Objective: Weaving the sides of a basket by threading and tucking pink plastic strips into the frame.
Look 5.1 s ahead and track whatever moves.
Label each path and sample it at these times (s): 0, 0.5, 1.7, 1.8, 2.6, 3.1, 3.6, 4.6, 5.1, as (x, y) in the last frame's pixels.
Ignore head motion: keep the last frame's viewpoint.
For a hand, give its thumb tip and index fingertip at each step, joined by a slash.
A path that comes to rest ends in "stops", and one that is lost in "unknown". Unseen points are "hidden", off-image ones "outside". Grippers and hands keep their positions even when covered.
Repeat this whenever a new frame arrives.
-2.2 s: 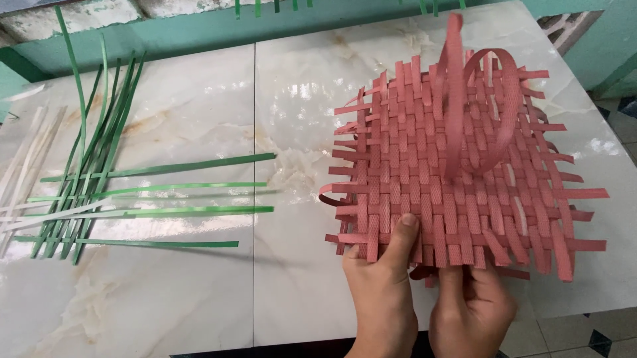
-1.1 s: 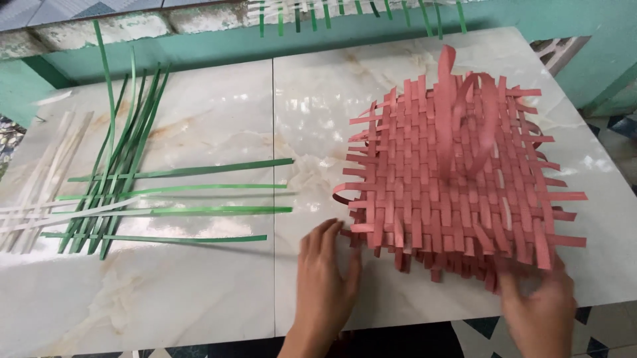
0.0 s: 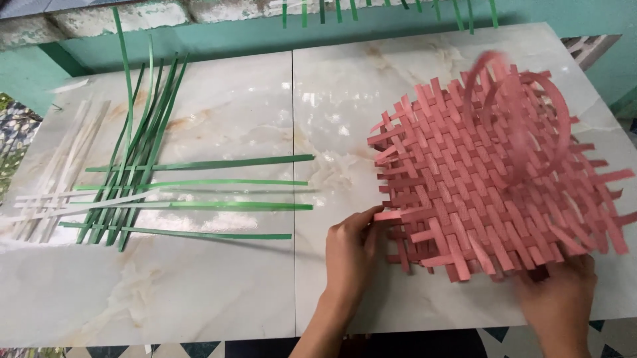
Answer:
pink woven basket with loop handles: (491, 177) (484, 175) (487, 177) (486, 177) (492, 164) (495, 154) (483, 150) (477, 145) (483, 144)
left hand: (379, 222)/(385, 210) (375, 220)/(373, 202) (403, 289)/(410, 260) (392, 276)/(387, 250) (423, 305)/(432, 238) (383, 214)/(384, 193) (410, 211)/(398, 195) (397, 196)/(395, 193) (403, 199)/(395, 197)
right hand: (508, 257)/(525, 232) (510, 261)/(530, 236) (521, 259)/(527, 237) (515, 262)/(528, 237) (541, 278)/(550, 268) (564, 272)/(559, 238) (456, 257)/(484, 223) (462, 242)/(476, 222) (461, 242)/(475, 222)

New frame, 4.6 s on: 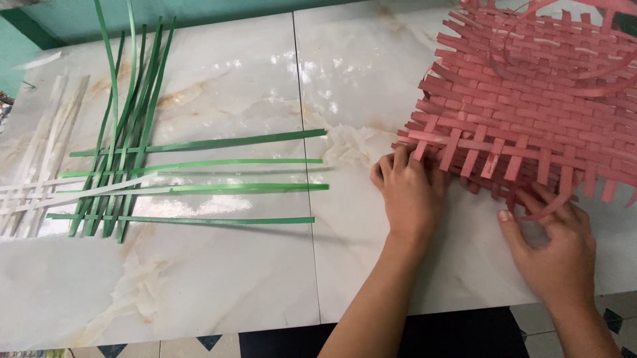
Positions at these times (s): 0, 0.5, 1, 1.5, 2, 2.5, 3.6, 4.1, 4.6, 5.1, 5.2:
pink woven basket with loop handles: (527, 107) (537, 106) (551, 104) (544, 114) (547, 106) (551, 108) (583, 99) (575, 92) (587, 92) (579, 95) (579, 93)
left hand: (430, 170)/(427, 167) (439, 173)/(430, 172) (445, 185)/(446, 176) (432, 203)/(442, 195) (454, 188)/(449, 200) (447, 195)/(437, 210) (492, 172)/(486, 154) (485, 149)/(477, 157) (484, 143)/(476, 157) (489, 161)/(477, 145) (490, 161)/(480, 143)
right hand: (504, 217)/(519, 196) (504, 218)/(519, 195) (540, 216)/(540, 196) (539, 216)/(543, 194) (541, 211)/(544, 193) (539, 214)/(543, 200) (556, 177)/(548, 148) (541, 159)/(534, 139) (554, 167)/(518, 148) (535, 165)/(528, 135) (533, 163)/(529, 137)

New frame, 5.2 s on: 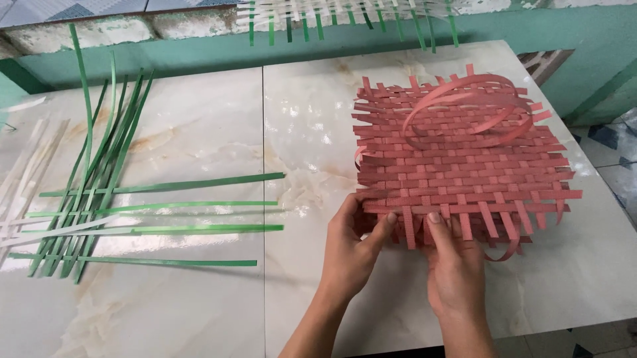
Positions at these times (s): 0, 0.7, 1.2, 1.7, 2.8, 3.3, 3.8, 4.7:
pink woven basket with loop handles: (459, 159) (457, 165) (456, 163) (452, 160) (450, 165) (448, 165) (454, 172) (450, 167)
left hand: (391, 214)/(388, 197) (335, 224)/(354, 209) (356, 242)/(377, 238) (357, 230)/(376, 232) (375, 200)/(374, 215) (372, 202)/(374, 213) (326, 205)/(348, 201) (374, 198)/(378, 204)
right hand: (433, 215)/(434, 190) (518, 279)/(460, 243) (403, 245)/(408, 250) (414, 240)/(407, 251) (417, 238)/(407, 246) (414, 255)/(415, 228) (534, 305)/(531, 293) (514, 251)/(501, 245)

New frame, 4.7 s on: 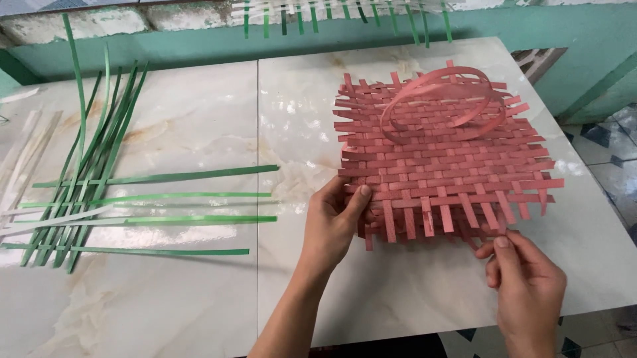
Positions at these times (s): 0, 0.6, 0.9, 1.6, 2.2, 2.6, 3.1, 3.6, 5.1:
pink woven basket with loop handles: (441, 156) (443, 159) (445, 160) (445, 160) (442, 168) (439, 173) (438, 167) (445, 171) (453, 175)
left hand: (366, 186)/(370, 192) (369, 189)/(377, 187) (372, 191)/(374, 198) (366, 189)/(373, 190) (353, 188)/(365, 198) (307, 212)/(353, 205) (415, 250)/(430, 246) (472, 273)/(478, 272) (331, 293)/(332, 262)
right hand: (502, 239)/(490, 234) (503, 223)/(488, 236) (509, 223)/(495, 220) (530, 235)/(513, 251) (565, 245)/(498, 253) (569, 287)/(503, 260) (611, 261)/(524, 218) (486, 233)/(557, 212) (636, 66)/(555, 98)

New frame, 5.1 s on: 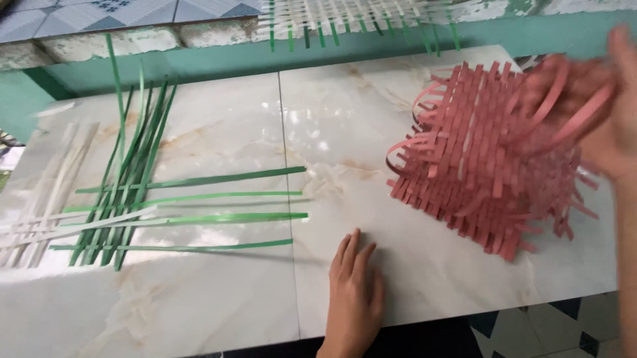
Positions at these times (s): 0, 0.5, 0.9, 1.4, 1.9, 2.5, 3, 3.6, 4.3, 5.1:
pink woven basket with loop handles: (488, 159) (525, 91) (519, 105) (514, 119) (506, 110) (487, 169) (482, 171) (483, 174) (476, 166) (470, 162)
left hand: (377, 272)/(377, 244) (376, 276)/(376, 256) (377, 274)/(376, 257) (378, 274)/(377, 257) (377, 275)/(376, 260) (377, 274)/(378, 261) (405, 270)/(392, 250) (418, 231)/(407, 238) (413, 235)/(418, 233) (424, 231)/(416, 238)
right hand: outside/(570, 92) (498, 322)/(511, 302) unknown

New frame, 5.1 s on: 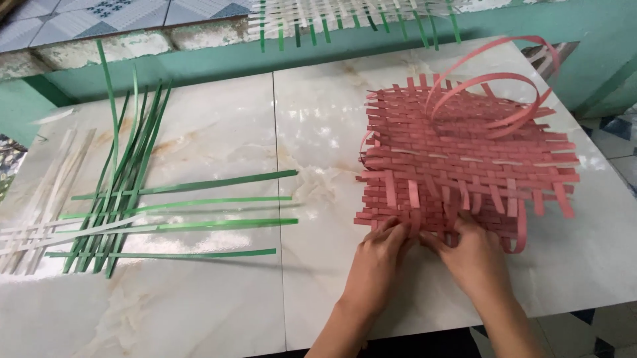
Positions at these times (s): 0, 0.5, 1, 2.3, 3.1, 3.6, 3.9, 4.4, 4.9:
pink woven basket with loop handles: (460, 163) (466, 162) (466, 160) (458, 161) (418, 163) (423, 164) (426, 165) (426, 164) (432, 160)
left hand: (411, 237)/(403, 244) (421, 252)/(425, 246) (439, 262)/(436, 246) (410, 239)/(408, 225) (399, 239)/(398, 231) (413, 232)/(400, 234) (403, 241)/(403, 235) stops
right hand: (421, 235)/(439, 224) (439, 253)/(464, 218) (432, 263)/(426, 252) (442, 250)/(438, 239) (459, 242)/(455, 236) (448, 244)/(442, 240) (445, 245)/(440, 241) (441, 239)/(438, 235) (430, 240)/(425, 231)

